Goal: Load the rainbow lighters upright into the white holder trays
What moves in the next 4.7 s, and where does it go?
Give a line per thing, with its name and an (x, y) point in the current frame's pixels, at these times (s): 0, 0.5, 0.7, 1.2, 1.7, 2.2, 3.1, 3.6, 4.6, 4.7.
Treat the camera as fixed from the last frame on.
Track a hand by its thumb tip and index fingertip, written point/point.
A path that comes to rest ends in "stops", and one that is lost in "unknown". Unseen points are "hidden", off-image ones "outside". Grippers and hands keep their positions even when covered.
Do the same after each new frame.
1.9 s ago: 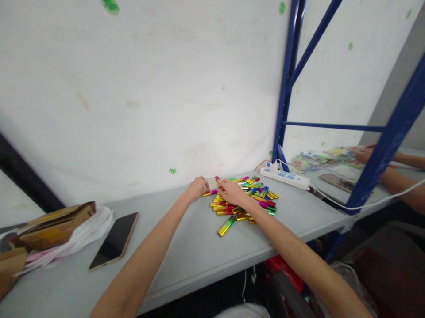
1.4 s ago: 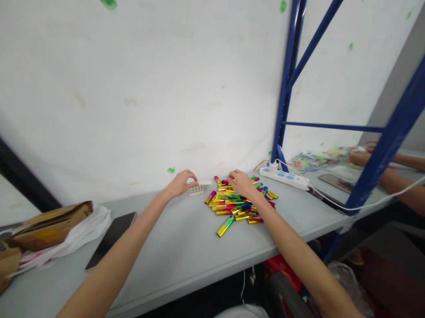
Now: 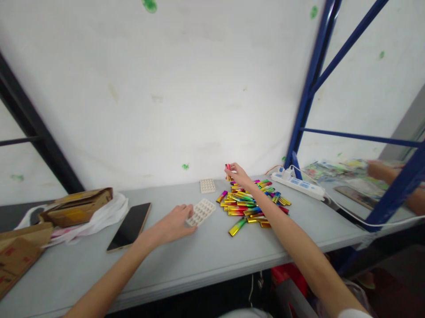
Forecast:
white holder tray: (201, 212) (209, 211) (208, 211) (208, 212) (210, 213) (209, 213) (210, 213) (207, 210) (219, 211) (219, 211)
red and gold lighter: (228, 172) (222, 182) (224, 184) (222, 189) (219, 192) (208, 198) stops
purple and gold lighter: (222, 196) (222, 196) (222, 196) hidden hidden hidden hidden (219, 197) (218, 184) (218, 186)
left hand: (195, 227)/(193, 220) (205, 221)/(204, 200) (199, 221)/(198, 204) (199, 221)/(198, 205) (200, 225)/(197, 209) (200, 226)/(197, 209) (200, 225)/(197, 208) (198, 221)/(195, 205) (210, 221)/(208, 205) (210, 221)/(208, 206)
right hand: (225, 170)/(227, 169) (219, 176)/(220, 187) (216, 180)/(221, 191) (216, 188)/(221, 195) (212, 190)/(219, 198) (204, 192)/(206, 197) (208, 193)/(210, 194) (220, 198)/(219, 197) (211, 183)/(213, 191) (212, 184)/(216, 194)

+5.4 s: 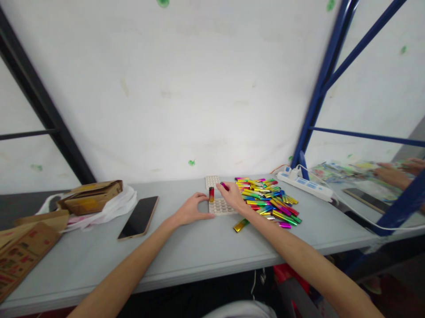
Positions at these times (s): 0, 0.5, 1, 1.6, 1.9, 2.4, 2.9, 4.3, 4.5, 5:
purple and gold lighter: (225, 186) (219, 189) (213, 195) stops
blue and gold lighter: hidden hidden hidden hidden hidden (237, 187) (230, 183) (228, 180) (226, 187) (226, 188)
right hand: (217, 184)/(224, 193) (214, 186)/(215, 191) (212, 196)/(213, 196) (211, 195)/(220, 199) (233, 188)/(235, 190) (237, 196)/(237, 196) (229, 175)/(231, 179) (220, 180)/(226, 185) (222, 177)/(226, 191) (224, 182)/(226, 192)

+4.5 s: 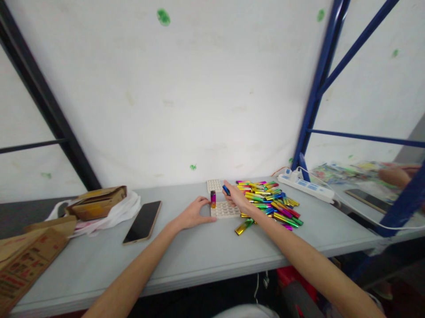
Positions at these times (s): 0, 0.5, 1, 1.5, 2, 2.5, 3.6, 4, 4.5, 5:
blue and gold lighter: (227, 191) (227, 192) (227, 192) (221, 199) (214, 203) stops
green and gold lighter: (244, 227) (244, 227) (244, 227) (244, 227) (244, 227) (244, 227) (228, 186) (231, 193) (230, 197) (229, 193)
right hand: (223, 180)/(227, 194) (226, 185)/(228, 196) (224, 184)/(226, 196) (215, 191)/(219, 195) (210, 204)/(217, 205) (241, 225)/(237, 222) (228, 186)/(226, 181) (226, 185)/(221, 189) (225, 185)/(223, 189) (221, 190)/(224, 198)

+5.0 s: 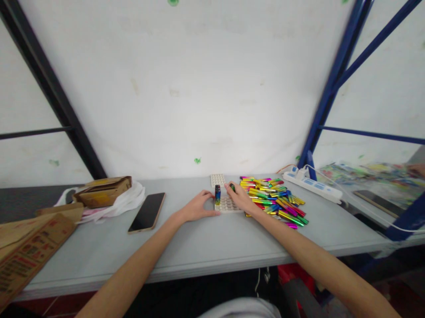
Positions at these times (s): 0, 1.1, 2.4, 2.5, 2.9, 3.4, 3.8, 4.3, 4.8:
green and gold lighter: (233, 188) (235, 189) (225, 198) (224, 199) (219, 201) stops
green and gold lighter: hidden hidden hidden hidden hidden hidden hidden (253, 186) (240, 179)
right hand: (225, 184)/(228, 192) (225, 187)/(235, 196) (221, 193)/(223, 197) (220, 196)/(225, 200) (218, 199)/(222, 202) (227, 188)/(231, 193) (250, 190)/(250, 186) (250, 191)/(251, 190) (240, 179)/(239, 178)

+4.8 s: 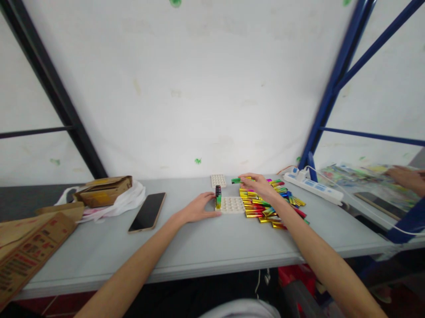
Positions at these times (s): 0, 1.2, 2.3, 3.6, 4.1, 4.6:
green and gold lighter: (241, 180) (236, 191) (232, 191) (218, 203) stops
right hand: (241, 179)/(239, 179) (226, 189)/(234, 198) (227, 187)/(229, 194) (216, 204)/(221, 201) (215, 206)/(221, 204) (251, 189)/(253, 189)

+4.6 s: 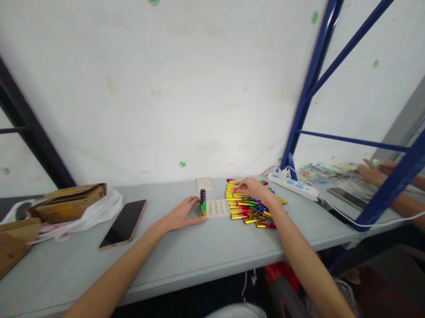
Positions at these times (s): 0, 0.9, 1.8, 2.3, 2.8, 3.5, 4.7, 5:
metallic rainbow lighter: (242, 186) (229, 184) (220, 194) (219, 194) (218, 195) (212, 193) (209, 198) (209, 198)
right hand: (236, 191)/(238, 191) (219, 185)/(225, 191) (218, 186)/(222, 198) (217, 187)/(221, 199) (216, 187)/(220, 200) (211, 191)/(214, 187) (232, 192)/(235, 192) (234, 183)/(232, 184)

